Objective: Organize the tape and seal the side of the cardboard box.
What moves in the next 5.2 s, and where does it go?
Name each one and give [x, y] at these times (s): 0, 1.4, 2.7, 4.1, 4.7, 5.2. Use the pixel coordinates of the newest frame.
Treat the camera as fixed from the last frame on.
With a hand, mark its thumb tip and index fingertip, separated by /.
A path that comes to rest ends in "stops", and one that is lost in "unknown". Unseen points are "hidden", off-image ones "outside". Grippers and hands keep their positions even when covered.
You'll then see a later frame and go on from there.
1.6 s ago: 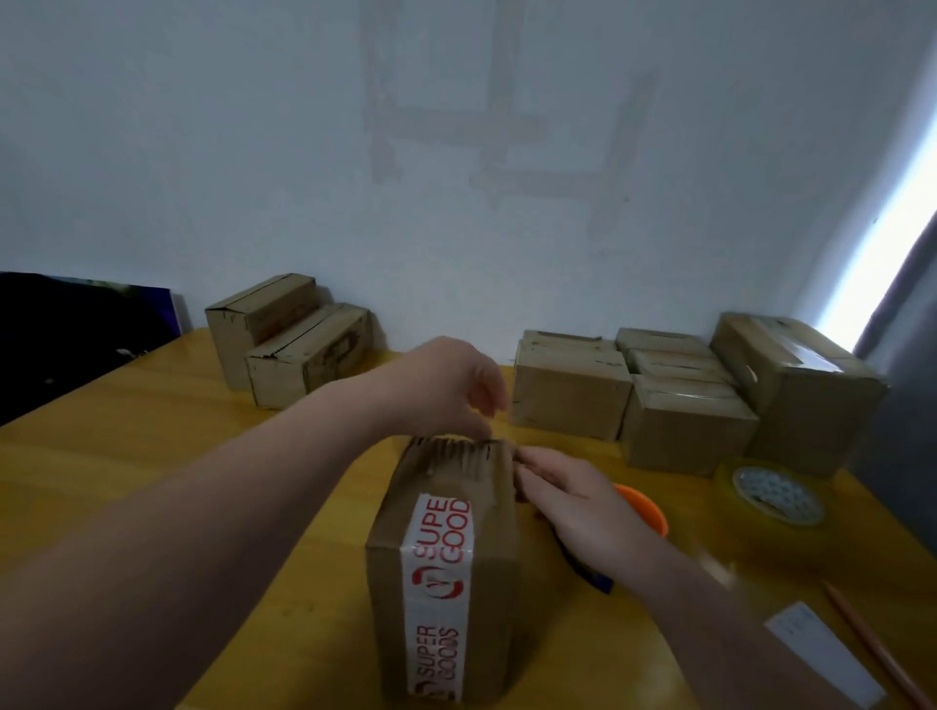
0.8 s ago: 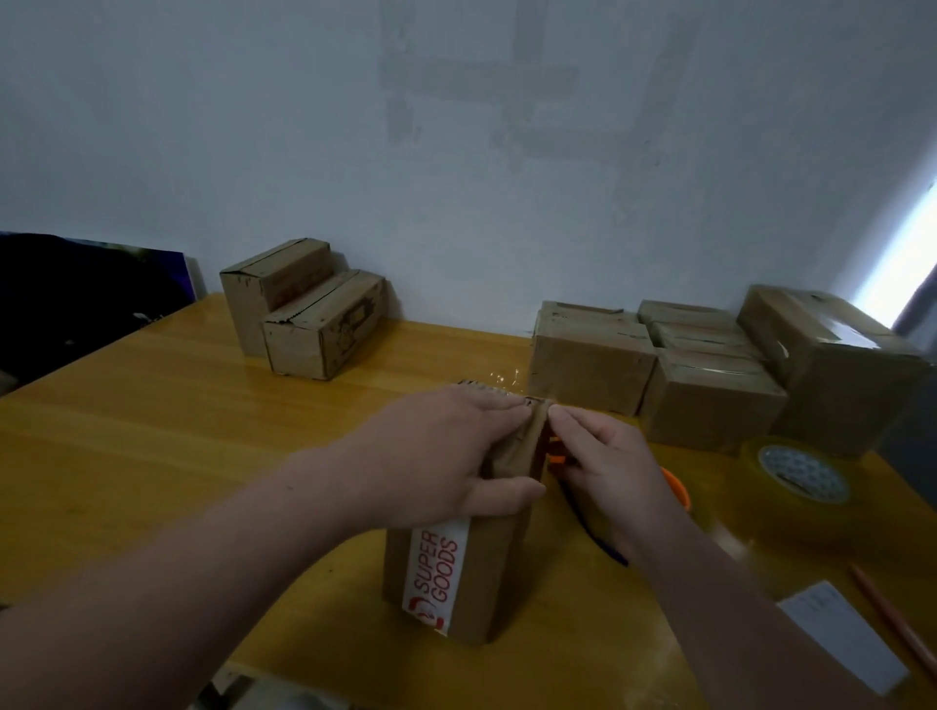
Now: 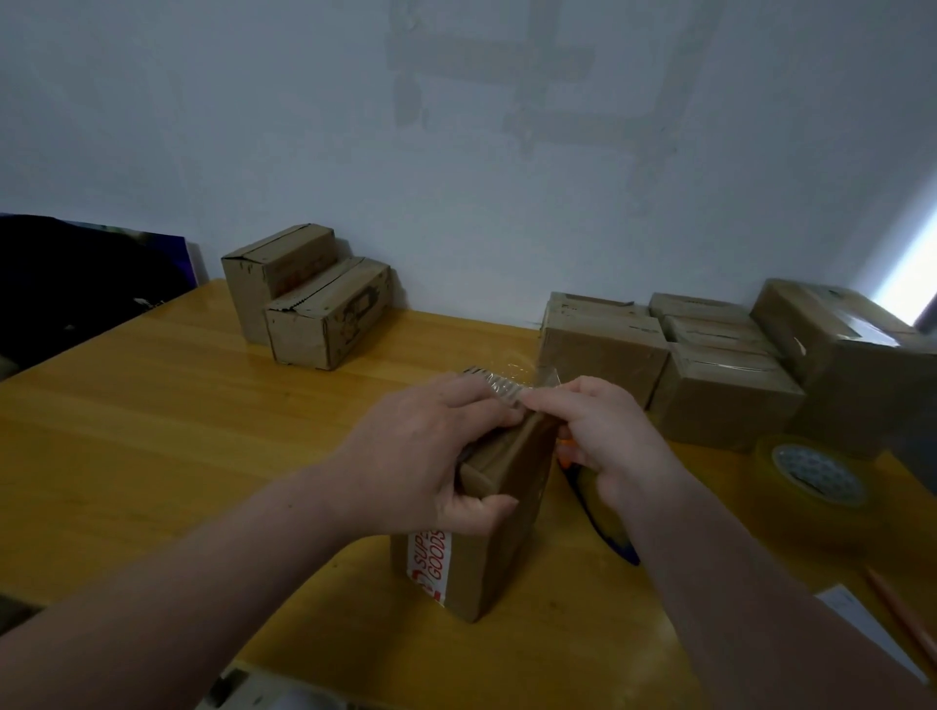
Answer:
cardboard box with red-and-white Super Goods tape: [476, 512] [476, 498] [495, 454] [508, 461] [502, 458] [556, 424]
orange and blue tape dispenser with tape roll: [615, 505] [615, 505] [615, 505] [615, 505] [632, 510] [656, 544]
left hand: [528, 503]/[521, 423] [491, 403]/[503, 356] [450, 398]/[479, 432] [529, 453]/[493, 437] [538, 461]/[479, 384] [546, 425]/[548, 371]
right hand: [518, 391]/[533, 399] [524, 347]/[520, 362] [483, 571]/[452, 453] [554, 532]/[572, 537] [630, 537]/[619, 486] [693, 588]/[661, 530]

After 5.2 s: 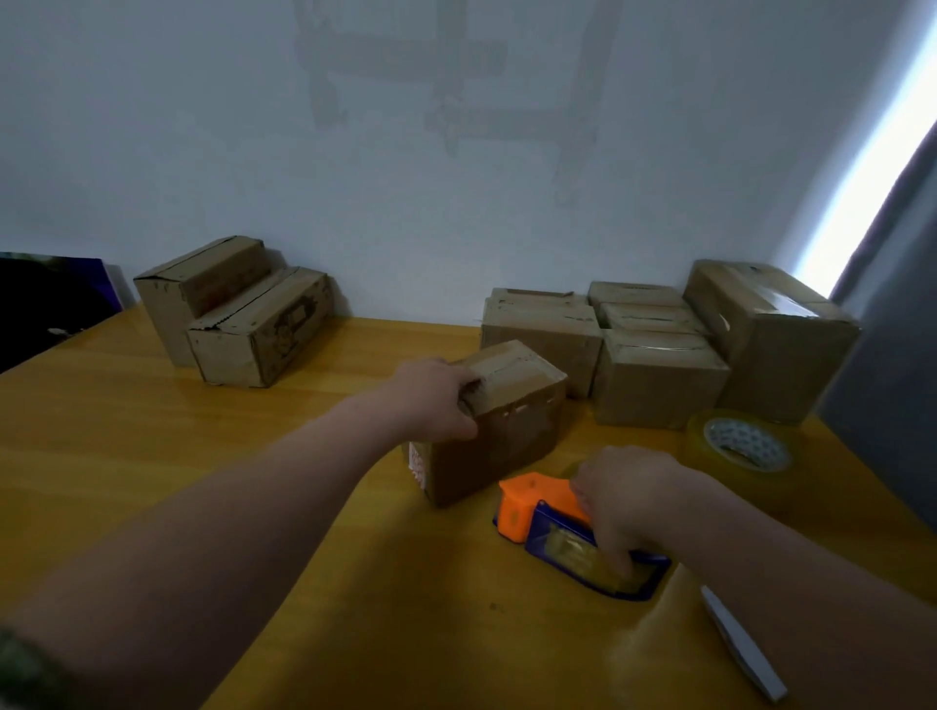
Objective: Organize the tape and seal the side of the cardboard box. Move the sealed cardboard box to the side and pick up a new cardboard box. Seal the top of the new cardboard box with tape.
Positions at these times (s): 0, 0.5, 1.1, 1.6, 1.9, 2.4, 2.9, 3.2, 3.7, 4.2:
cardboard box with red-and-white Super Goods tape: [490, 422] [541, 382] [524, 364] stops
long cardboard box with black cartoon print: [261, 326] [261, 326] [261, 326] [263, 316] [266, 318] [340, 421] [392, 523] [389, 520] [384, 524] [408, 516]
orange and blue tape dispenser with tape roll: [578, 534] [619, 492] [628, 470] [628, 470] [628, 470] [628, 470] [628, 470] [616, 476] [616, 471] [502, 396]
left hand: [477, 424]/[479, 369] [502, 371]/[531, 339] [428, 357]/[442, 323] [259, 339]/[213, 309] [270, 337]/[223, 320] [260, 451]/[271, 383] [300, 555]/[339, 441] [423, 570]/[422, 438] [419, 568]/[425, 435] [445, 557]/[428, 425]
right hand: [624, 572]/[595, 518] [642, 470]/[644, 462] [531, 410]/[528, 413] [348, 360]/[348, 353] [338, 361]/[345, 351] [395, 392]/[404, 359] [477, 467]/[481, 454] [593, 476]/[603, 436] [601, 489]/[614, 438] [479, 322]/[487, 318]

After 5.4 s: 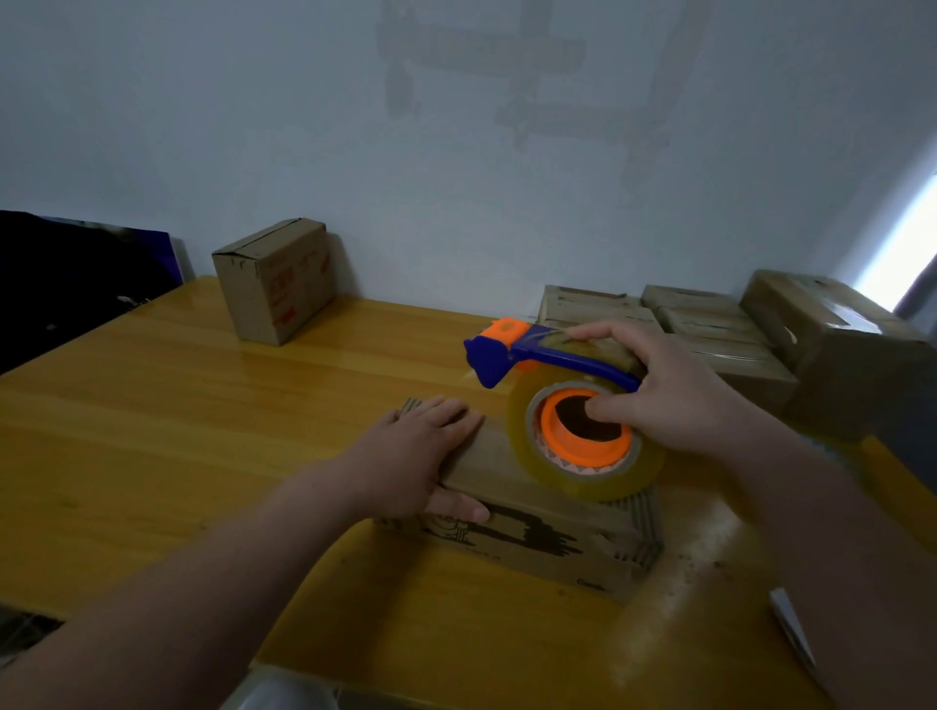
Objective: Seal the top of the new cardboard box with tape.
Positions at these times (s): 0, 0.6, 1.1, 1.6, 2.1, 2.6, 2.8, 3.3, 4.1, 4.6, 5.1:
long cardboard box with black cartoon print: [512, 498] [510, 503] [510, 503] [510, 503] [510, 503] [514, 506] [515, 504] [516, 505] [507, 504] [444, 474] [450, 480]
orange and blue tape dispenser with tape roll: [574, 410] [567, 413] [554, 416] [567, 426] [570, 426] [568, 426] [565, 426] [559, 420] [635, 441] [602, 430] [630, 455]
left hand: [490, 509]/[486, 404] [463, 384]/[470, 392] [396, 388]/[403, 391] [364, 414]/[353, 436] [388, 446]/[387, 471] [418, 443]/[416, 423] [438, 468]/[430, 440] [470, 482]/[485, 415] [495, 507]/[519, 428] [414, 492]/[456, 408] [430, 487]/[426, 376]
right hand: [579, 408]/[561, 332] [572, 412]/[545, 333] [544, 416]/[502, 333] [537, 411]/[478, 359] [528, 408]/[480, 359] [527, 405]/[485, 356] [527, 407]/[487, 355] [541, 408]/[515, 342] [630, 430]/[602, 359] [589, 415]/[566, 348] [638, 459]/[600, 389]

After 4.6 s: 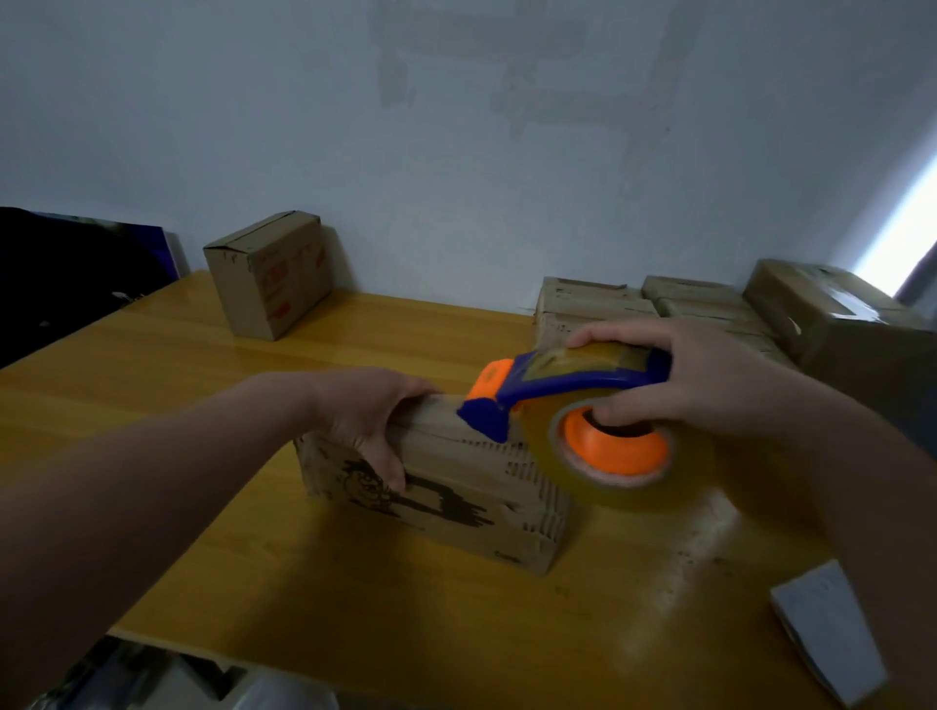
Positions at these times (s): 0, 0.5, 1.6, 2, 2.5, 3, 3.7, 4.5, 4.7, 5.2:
long cardboard box with black cartoon print: [435, 471] [440, 477] [433, 469] [423, 451] [427, 452] [420, 445] [421, 425] stops
orange and blue tape dispenser with tape roll: [600, 425] [634, 454] [629, 454] [583, 449] [654, 499] [636, 511] [604, 514] [607, 516] [611, 507] [633, 516]
left hand: [405, 489]/[450, 403] [420, 484]/[419, 370] [531, 512]/[499, 400] [488, 491]/[487, 389] [490, 489]/[479, 386] [538, 518]/[520, 403] [485, 485]/[509, 416] [480, 489]/[511, 416] stops
right hand: [583, 410]/[558, 341] [634, 455]/[594, 383] [620, 445]/[582, 377] [570, 439]/[542, 366] [649, 511]/[618, 424] [643, 548]/[616, 441] [601, 555]/[586, 440] [577, 502]/[553, 435] [582, 491]/[553, 432] [606, 486]/[589, 443]

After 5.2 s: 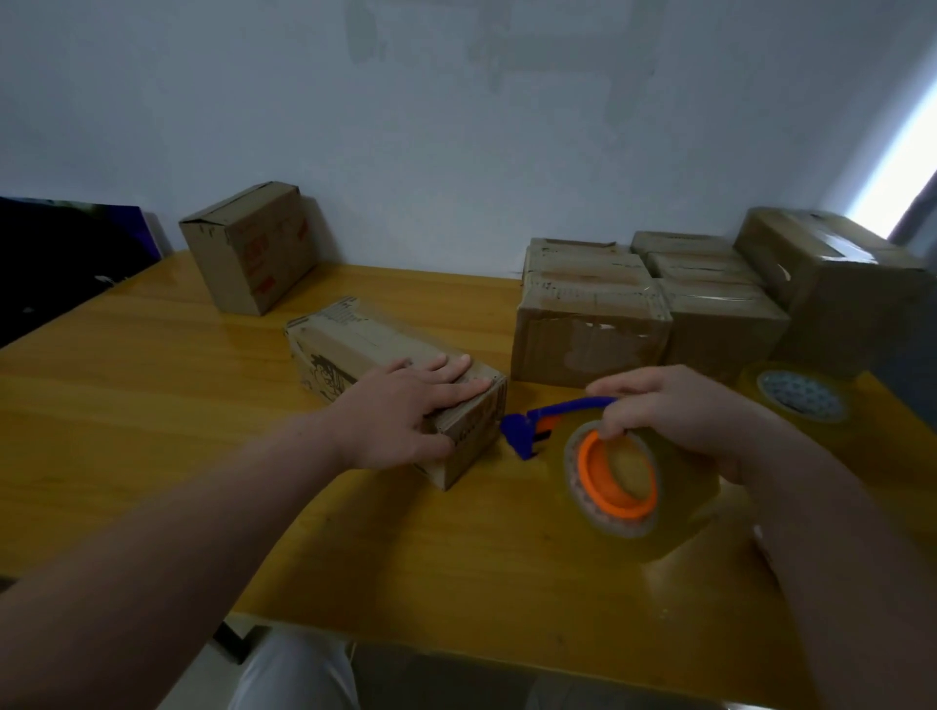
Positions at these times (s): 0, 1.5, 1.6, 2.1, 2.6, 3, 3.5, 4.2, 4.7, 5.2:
long cardboard box with black cartoon print: [395, 385] [431, 390] [423, 393] [423, 393] [423, 393] [423, 393] [423, 393] [424, 395] [425, 393] [418, 385]
orange and blue tape dispenser with tape roll: [615, 461] [585, 405] [579, 401] [555, 407] [562, 429] [601, 449] [576, 467] [576, 470] [574, 469] [551, 477]
left hand: [461, 440]/[494, 368] [441, 457]/[485, 406] [457, 402]/[475, 369] [452, 364]/[455, 374] [358, 372]/[352, 381] [340, 393]/[323, 418] [350, 420]/[345, 447] [332, 432]/[367, 438] [436, 452]/[397, 373] [462, 474]/[463, 394]
right hand: [587, 433]/[571, 394] [588, 432]/[601, 342] [583, 431]/[596, 337] [563, 443]/[566, 338] [582, 471]/[538, 351] [618, 479]/[557, 382] [597, 491]/[535, 402] [590, 492]/[537, 398] [588, 492]/[538, 398] [545, 499]/[514, 402]

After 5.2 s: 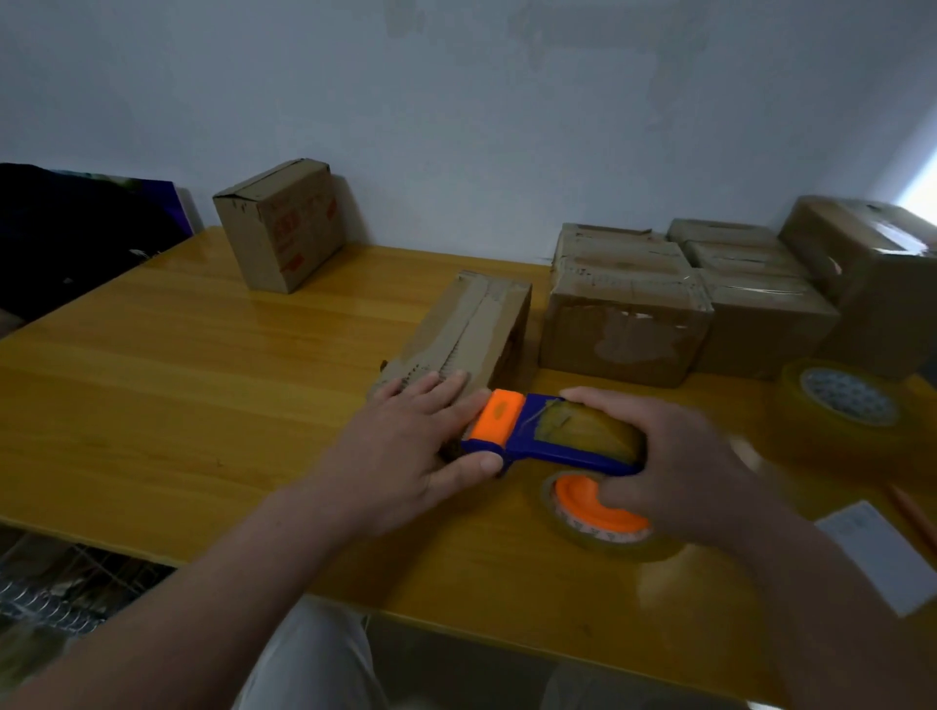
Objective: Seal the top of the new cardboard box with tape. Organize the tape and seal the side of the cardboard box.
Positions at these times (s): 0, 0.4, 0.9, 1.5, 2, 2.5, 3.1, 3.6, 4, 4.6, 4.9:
long cardboard box with black cartoon print: [454, 366] [451, 363] [454, 362] [452, 364] [449, 365] [430, 367] [424, 367] [426, 366] [428, 365] [414, 344] [429, 348]
orange and blue tape dispenser with tape roll: [589, 466] [602, 471] [598, 490] [566, 468] [615, 402] [602, 418] [609, 421] stops
left hand: [498, 458]/[496, 377] [476, 454]/[477, 376] [464, 476]/[478, 369] [427, 427]/[478, 359] [430, 412]/[470, 347] [443, 449]/[460, 407] [462, 396]/[473, 382] [454, 394]/[455, 410] [446, 416]/[442, 388] [412, 379]/[355, 292] [425, 380]/[370, 281]
right hand: [578, 488]/[550, 387] [589, 493]/[563, 374] [562, 493]/[528, 404] [544, 455]/[508, 410] [583, 403]/[612, 328] [560, 440]/[569, 361] [503, 430]/[495, 376] [463, 434]/[456, 393] [457, 422]/[469, 410] [466, 309]/[482, 332] [445, 304]/[456, 297]

